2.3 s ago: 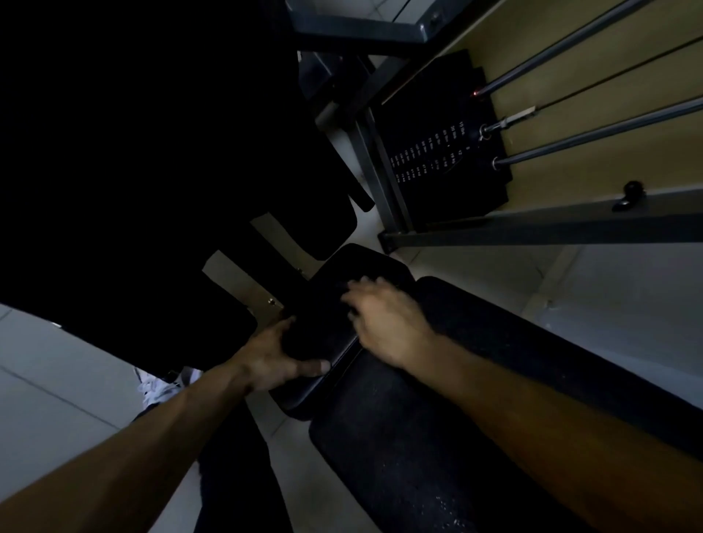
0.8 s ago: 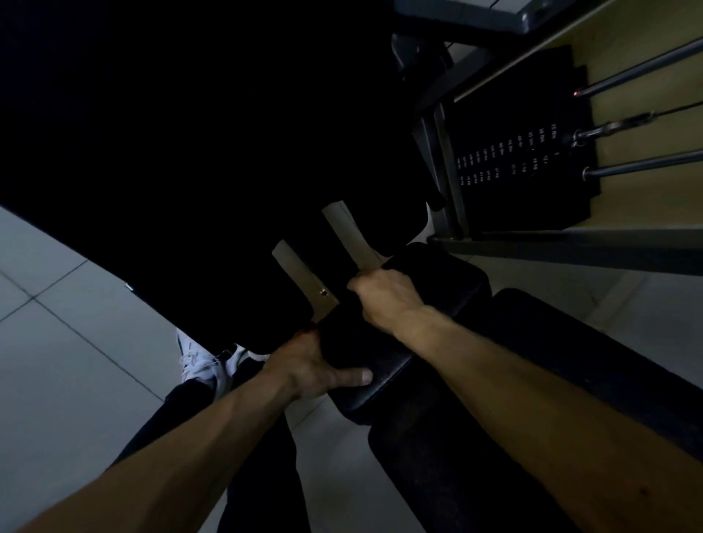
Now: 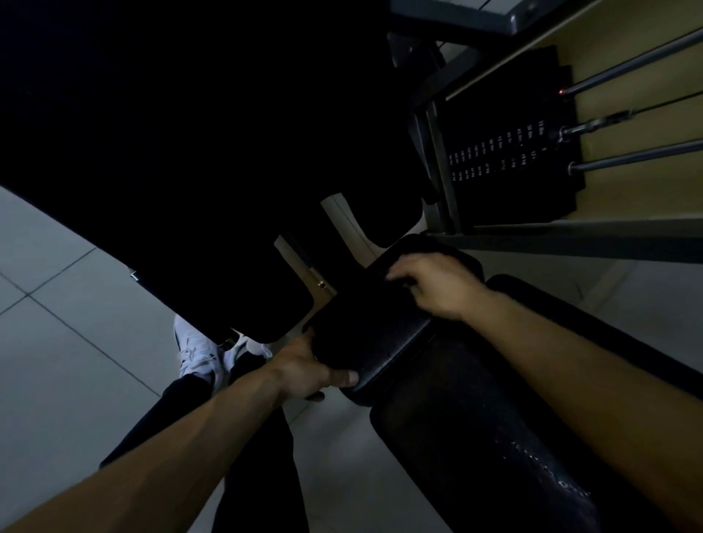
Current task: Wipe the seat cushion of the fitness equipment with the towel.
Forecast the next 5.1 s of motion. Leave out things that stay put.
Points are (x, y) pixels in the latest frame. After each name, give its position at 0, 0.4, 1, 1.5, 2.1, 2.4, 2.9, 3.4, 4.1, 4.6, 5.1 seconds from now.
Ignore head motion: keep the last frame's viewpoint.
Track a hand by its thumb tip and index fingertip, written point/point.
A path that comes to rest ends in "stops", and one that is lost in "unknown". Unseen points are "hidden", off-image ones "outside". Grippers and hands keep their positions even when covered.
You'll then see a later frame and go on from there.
small black towel: (404, 292) (353, 346) (385, 348) (363, 389) (355, 389) (356, 348) (322, 335) (310, 341) (329, 360) (296, 396) (321, 361)
left hand: (357, 378)/(333, 325) (359, 379)/(337, 336) (358, 379)/(331, 332) (345, 382)/(322, 331) (332, 388)/(330, 351) (322, 379)/(331, 359) (334, 365)/(331, 353) (332, 368)/(334, 358) (293, 350)/(318, 351) (291, 366)/(299, 345) (305, 344)/(321, 340)
right hand: (415, 287)/(388, 274) (381, 348)/(349, 331) (419, 355)/(381, 343) (384, 391)/(349, 386) (373, 385)/(342, 385) (371, 345)/(343, 338) (330, 325)/(310, 319) (315, 332)/(292, 327) (351, 356)/(323, 358) (297, 412)/(271, 359) (368, 379)/(367, 314)

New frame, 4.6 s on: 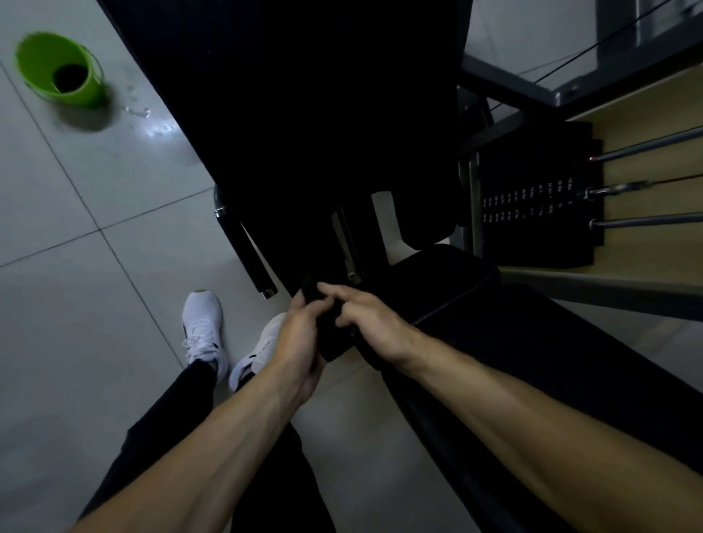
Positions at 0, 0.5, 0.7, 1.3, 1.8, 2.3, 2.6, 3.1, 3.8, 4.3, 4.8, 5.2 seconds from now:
small black towel: (328, 325) (343, 326) (355, 352) (362, 357) (366, 349) (384, 329) (383, 339) (426, 317) (465, 288) (497, 276) (518, 273) (520, 272)
left hand: (330, 301)/(339, 288) (333, 307)/(347, 307) (345, 338)/(360, 332) (351, 338)/(361, 333) (345, 330)/(356, 330) (334, 327)/(341, 331) (351, 335)/(372, 336) (355, 325)/(372, 331) (385, 308)/(396, 307) (389, 300)/(399, 303) (442, 291)/(442, 284) (459, 282)/(451, 273)
right hand: (333, 327)/(313, 293) (384, 340)/(393, 293) (385, 342)/(395, 296) (384, 342)/(395, 297) (387, 332)/(371, 302) (399, 325)/(372, 311) (395, 354)/(381, 351) (427, 324)/(413, 321) (466, 296)/(449, 297) (497, 280)/(480, 284) (525, 272)/(514, 271) (530, 271)/(517, 263)

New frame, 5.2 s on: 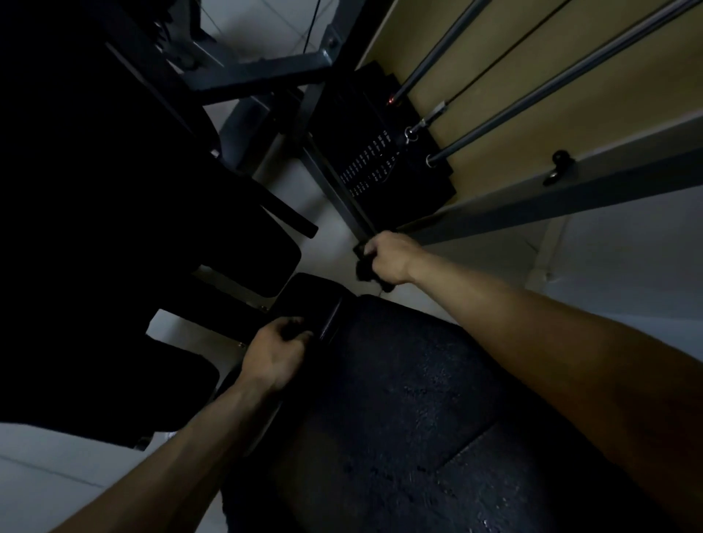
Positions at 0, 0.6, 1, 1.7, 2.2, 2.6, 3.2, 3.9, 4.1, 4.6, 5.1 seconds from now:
small black towel: (370, 269) (319, 280) (326, 284) (350, 311) (361, 333) (289, 485) (319, 524) (449, 485) (539, 398) (599, 427) (638, 464)
left hand: (308, 327)/(302, 316) (326, 317)/(300, 295) (325, 317)/(300, 294) (280, 372)/(277, 357) (268, 392)/(274, 377) (274, 433)/(288, 401) (291, 453)/(283, 410) (347, 488)/(319, 423) (376, 506)/(348, 425) (377, 504)/(345, 426) outside/(431, 464)
right hand: (376, 265)/(364, 260) (300, 269)/(306, 267) (308, 275)/(309, 271) (330, 326)/(327, 289) (371, 355)/(351, 335) outside/(285, 497) outside/(305, 501) (467, 514)/(417, 460) (529, 412)/(509, 350) (613, 456)/(580, 389) (639, 495)/(617, 430)

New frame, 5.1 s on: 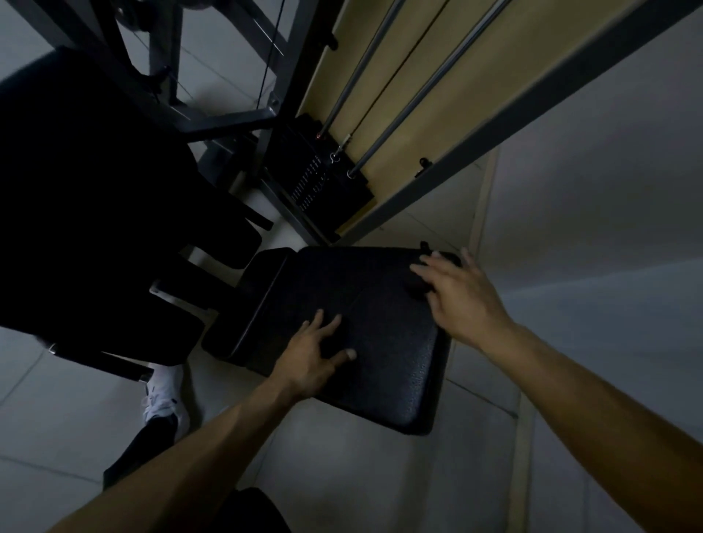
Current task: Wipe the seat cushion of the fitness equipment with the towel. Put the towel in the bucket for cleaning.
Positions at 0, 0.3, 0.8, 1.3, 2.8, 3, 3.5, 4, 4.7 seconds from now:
small black towel: (428, 277) (394, 410) (460, 281) (452, 427) outside outside outside outside outside
left hand: (354, 350)/(339, 313) (362, 350)/(347, 311) (405, 376)/(410, 325) (412, 361)/(416, 366) outside outside outside outside outside
right hand: (432, 294)/(416, 262) (412, 421)/(382, 393) (457, 290)/(458, 276) (436, 437)/(447, 412) unknown

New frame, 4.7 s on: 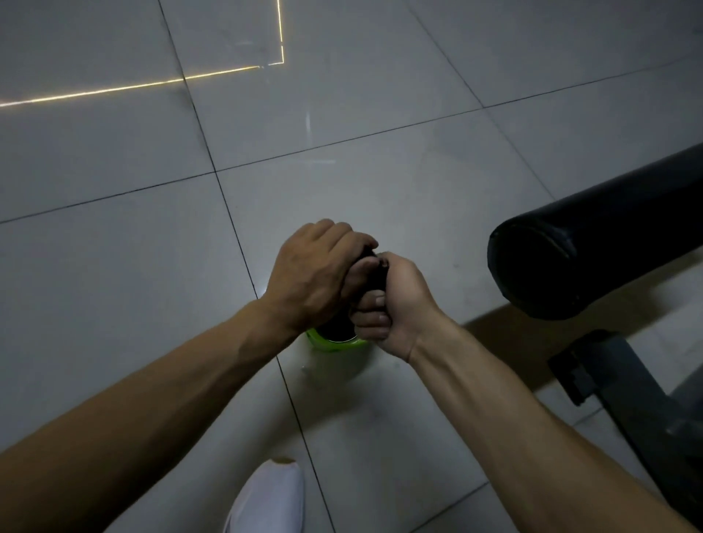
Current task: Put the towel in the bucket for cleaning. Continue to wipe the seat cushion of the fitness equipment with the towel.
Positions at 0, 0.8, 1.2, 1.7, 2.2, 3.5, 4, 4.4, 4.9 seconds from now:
small black towel: (368, 280) (334, 293) (335, 294) (343, 283) (412, 174) hidden hidden hidden hidden
left hand: (372, 247)/(364, 243) (328, 265)/(325, 286) (339, 271)/(330, 295) (340, 256)/(345, 282) (399, 146)/(377, 177) unknown
right hand: (368, 267)/(372, 284) (348, 247)/(348, 285) (348, 249)/(352, 281) (360, 241)/(360, 268) (416, 201)/(422, 169) unknown

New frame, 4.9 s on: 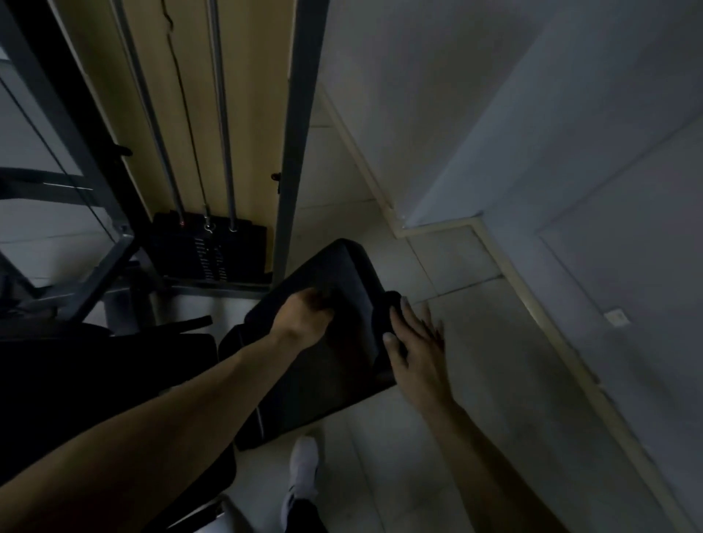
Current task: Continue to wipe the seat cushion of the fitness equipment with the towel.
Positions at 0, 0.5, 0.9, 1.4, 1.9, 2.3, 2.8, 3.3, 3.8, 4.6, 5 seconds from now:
small black towel: (392, 319) (336, 242) (372, 311) (358, 313) (332, 304) (327, 263) (318, 260) (312, 266) (306, 270) (283, 344) (266, 337)
left hand: (330, 310)/(329, 300) (331, 303)/(309, 273) (317, 320)/(291, 302) (315, 333)/(291, 307) (313, 336)/(284, 316) (314, 341)/(276, 328) (314, 351)/(274, 331) (301, 359)/(265, 349) (286, 365)/(255, 354) (287, 376)/(252, 362) (281, 379)/(250, 366)
right hand: (388, 333)/(390, 306) (333, 244)/(332, 223) (357, 330)/(339, 320) (345, 349)/(330, 324) (324, 325)/(305, 313) (333, 282)/(310, 266) (331, 277)/(308, 262) (329, 276)/(307, 262) (322, 282)/(298, 268) (288, 367)/(257, 358) (271, 354)/(243, 349)

